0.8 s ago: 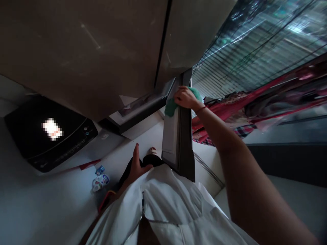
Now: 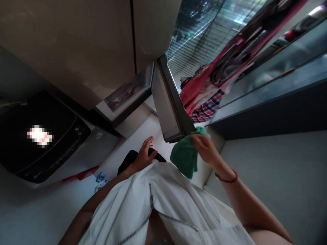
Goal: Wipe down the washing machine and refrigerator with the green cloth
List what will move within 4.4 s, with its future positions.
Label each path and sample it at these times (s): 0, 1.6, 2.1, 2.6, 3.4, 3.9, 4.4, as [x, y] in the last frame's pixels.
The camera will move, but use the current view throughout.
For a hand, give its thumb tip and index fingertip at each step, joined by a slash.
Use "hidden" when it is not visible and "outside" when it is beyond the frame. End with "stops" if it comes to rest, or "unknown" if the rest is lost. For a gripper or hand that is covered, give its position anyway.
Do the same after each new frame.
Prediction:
green cloth: [187, 152] hidden hidden [143, 113] [159, 134] [170, 150] [178, 127]
lower refrigerator door: [171, 105] [178, 113] [178, 113] [178, 113] [178, 113] [179, 113] [151, 105]
left hand: [156, 151]/[153, 138] [124, 144]/[122, 151] [120, 155]/[121, 159] [137, 135]/[139, 134] [122, 158]/[125, 162] [193, 134]/[198, 124] [152, 137]/[152, 117]

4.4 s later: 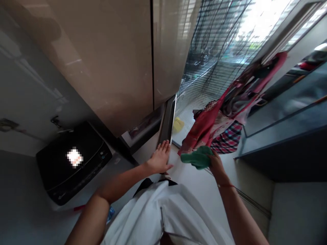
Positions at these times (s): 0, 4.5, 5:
green cloth: [198, 157] outside hidden
lower refrigerator door: [167, 133] [167, 115] hidden
left hand: [170, 166]/[168, 145] [130, 142]/[134, 137] [100, 128]/[79, 125]

